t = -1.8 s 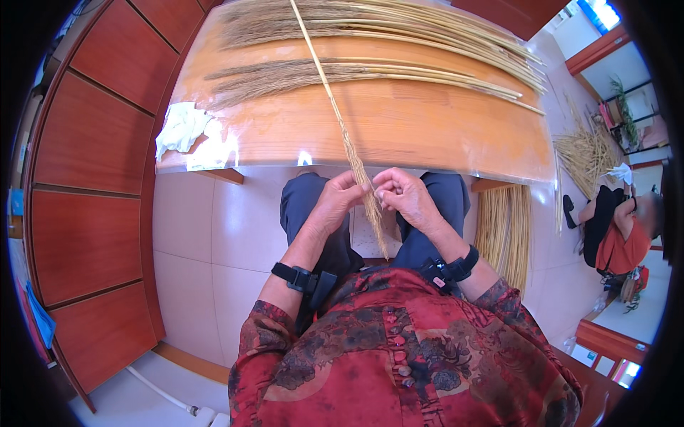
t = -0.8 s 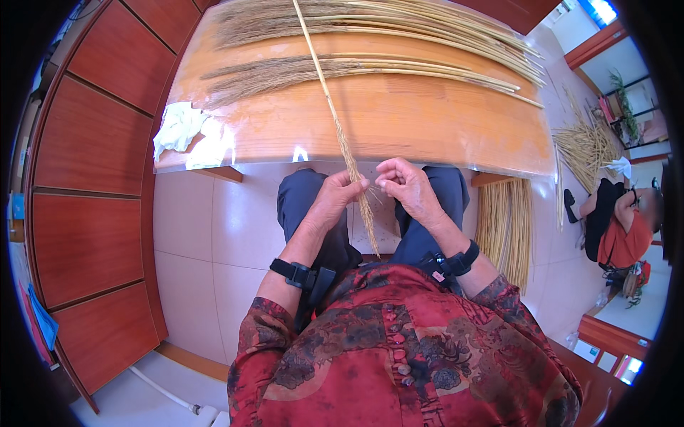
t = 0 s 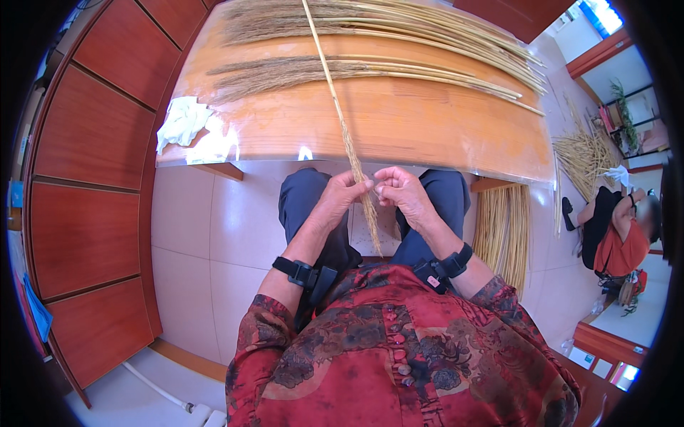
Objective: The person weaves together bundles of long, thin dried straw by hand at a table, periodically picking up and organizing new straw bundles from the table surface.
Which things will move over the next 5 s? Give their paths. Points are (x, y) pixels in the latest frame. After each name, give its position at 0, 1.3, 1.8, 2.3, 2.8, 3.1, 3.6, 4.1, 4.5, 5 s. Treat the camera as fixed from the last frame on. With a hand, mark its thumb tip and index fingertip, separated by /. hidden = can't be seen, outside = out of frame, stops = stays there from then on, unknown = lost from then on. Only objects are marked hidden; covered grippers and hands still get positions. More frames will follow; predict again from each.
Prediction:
long dried straw stalk with tassel: (342, 122) (344, 119) (347, 118) (353, 107) (358, 112) (348, 101) (441, 123) (408, 148) (406, 151) (454, 99)
left hand: (372, 182)/(372, 182) (363, 178)/(368, 174) (369, 185)/(369, 182) (365, 185)/(363, 190) (357, 174)/(364, 176) (364, 137)/(374, 142) (398, 137)/(388, 133) (354, 147)/(346, 142) (321, 145)/(311, 139) (289, 121)/(283, 123)
right hand: (379, 189)/(376, 177) (386, 187)/(383, 189) (375, 204)/(376, 201) (392, 201)/(389, 197) (396, 209)/(392, 201) (386, 225)/(383, 215) (445, 188)/(448, 177) (465, 172)/(465, 158) (463, 173)/(461, 163) (494, 112)/(494, 104)

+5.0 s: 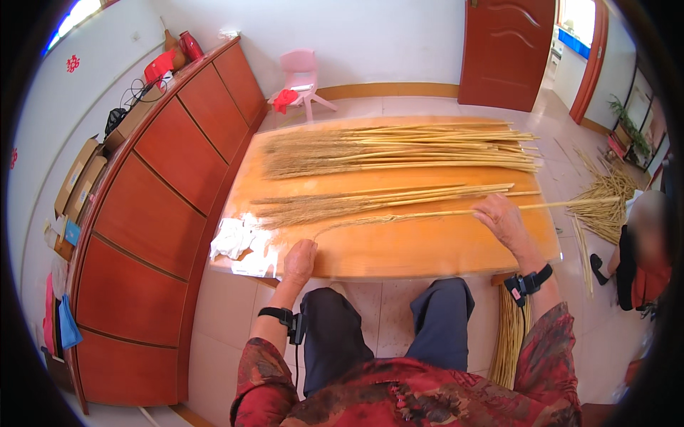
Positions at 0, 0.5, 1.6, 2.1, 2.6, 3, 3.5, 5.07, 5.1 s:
long dried straw stalk with tassel: (444, 213) (406, 145) (395, 147) hidden hidden hidden hidden hidden hidden
long dried straw stalk with tassel: (404, 203) (404, 203) (404, 203) (404, 203) (404, 203) (380, 208) (382, 218) (395, 253) (393, 255)
left hand: (316, 247)/(312, 248) (316, 252)/(314, 252) (313, 254)/(312, 252) (314, 252)/(313, 251) (315, 250)/(313, 249) (316, 251)/(315, 250) (318, 248)/(317, 248) (367, 240)/(377, 239) (366, 241)/(376, 241)
right hand: (479, 215)/(478, 207) (415, 150)/(413, 145) (404, 151)/(396, 145) (403, 200)/(400, 198) (407, 214)/(402, 211) (405, 210)/(399, 207) (405, 223)/(403, 216) (420, 266)/(418, 257) (420, 268)/(418, 258)

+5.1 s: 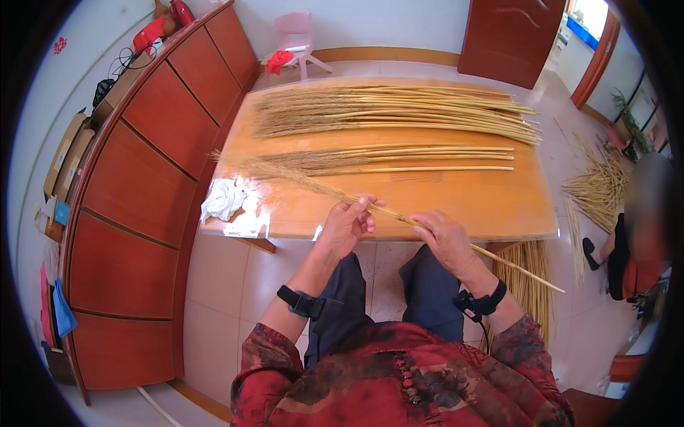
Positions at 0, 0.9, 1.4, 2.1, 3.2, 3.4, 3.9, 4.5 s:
long dried straw stalk with tassel: (393, 213) (408, 207) (478, 194) (360, 220) (371, 214) (375, 216) stops
left hand: (364, 199)/(374, 199) (302, 216)/(312, 213) (366, 246)/(387, 258) (360, 207)/(374, 210) (391, 234)/(393, 230) (392, 240)/(397, 235) (390, 247)/(397, 241) (404, 256)/(406, 250)
right hand: (420, 229)/(418, 218) (407, 246)/(407, 229) (466, 166)/(445, 157) (387, 241)/(377, 250) (404, 260)/(402, 257) (404, 258)/(402, 258) (406, 260)/(404, 259) (408, 260)/(405, 250)

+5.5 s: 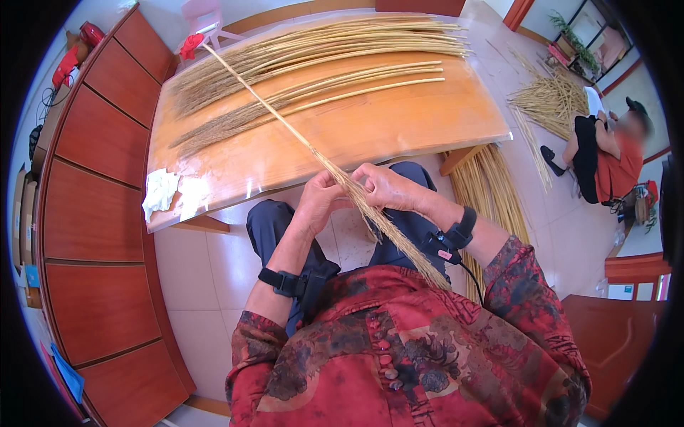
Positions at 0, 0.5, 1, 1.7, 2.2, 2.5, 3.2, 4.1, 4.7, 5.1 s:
long dried straw stalk with tassel: (311, 148) (302, 152) (306, 148) (310, 162) (310, 169) (305, 159) (305, 161) (304, 163) stops
left hand: (346, 187)/(351, 177) (332, 183)/(336, 177) (343, 179)/(341, 180) (343, 199)/(347, 200) (341, 203)/(348, 202) (350, 205)/(355, 205) (346, 205)/(350, 207) (348, 213)/(350, 210) (351, 216)/(356, 209) (353, 220)/(358, 215)
right hand: (359, 204)/(354, 184) (367, 198)/(356, 182) (356, 202)/(358, 190) (351, 201)/(350, 203) (353, 208)/(351, 209) (350, 207)/(353, 204) (368, 215)/(364, 215) (360, 209)/(359, 209) (356, 211)/(354, 208) (354, 208)/(350, 206)

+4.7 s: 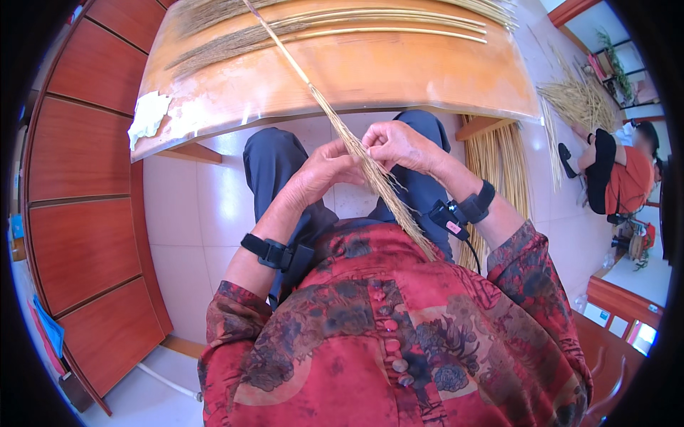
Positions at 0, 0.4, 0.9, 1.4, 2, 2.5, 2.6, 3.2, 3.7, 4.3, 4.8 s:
left hand: (361, 159)/(368, 153) (363, 165)/(369, 160) (360, 164)/(364, 161) (354, 161)/(364, 156) (351, 155)/(358, 152) (357, 156)/(364, 157) (358, 158)/(363, 159) (349, 160)/(355, 163) (357, 167)/(359, 167) (355, 165)/(361, 165) (361, 162)/(366, 163)
right hand: (368, 155)/(366, 152) (366, 151)/(362, 148) (363, 160)/(360, 151) (365, 155)/(358, 149) (360, 157)/(354, 151) (357, 161)/(352, 151) (359, 161)/(353, 151) (364, 163)/(355, 155) (362, 168)/(354, 157) (369, 161)/(357, 151) (360, 155)/(351, 146)

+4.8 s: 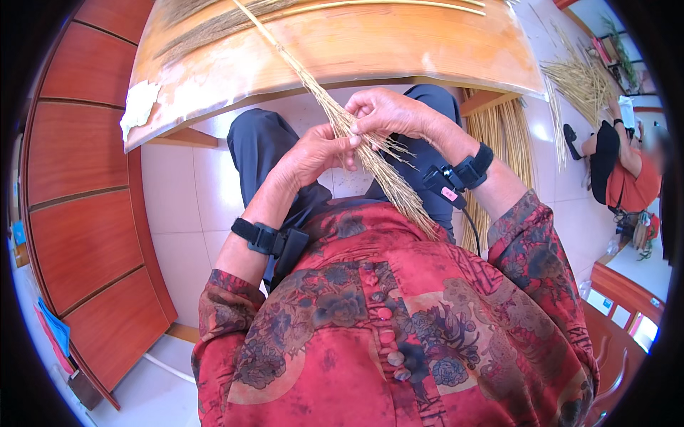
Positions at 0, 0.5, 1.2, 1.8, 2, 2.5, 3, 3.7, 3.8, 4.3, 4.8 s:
long dried straw stalk with tassel: (296, 66) (295, 64) (293, 60) (289, 50) (294, 50) (294, 46) (290, 46) (284, 44) (285, 43) (284, 48) (279, 48)
left hand: (355, 136)/(360, 138) (358, 143)/(363, 137) (352, 134)/(360, 128) (342, 119)/(354, 118) (342, 119)/(351, 120) (354, 127)/(359, 128) (355, 136)/(365, 134) (346, 139)/(355, 137) (344, 139)/(352, 139) (359, 130)/(364, 129) (347, 127)/(351, 124)
right hand: (353, 129)/(345, 120) (362, 135)/(351, 127) (363, 135)/(353, 127) (357, 116)/(343, 110) (360, 112)/(347, 108) (360, 107)/(349, 105) (354, 107)/(343, 104) (349, 109)/(341, 106) (349, 109)/(341, 106) (344, 111)/(336, 105) (343, 113)/(333, 102)

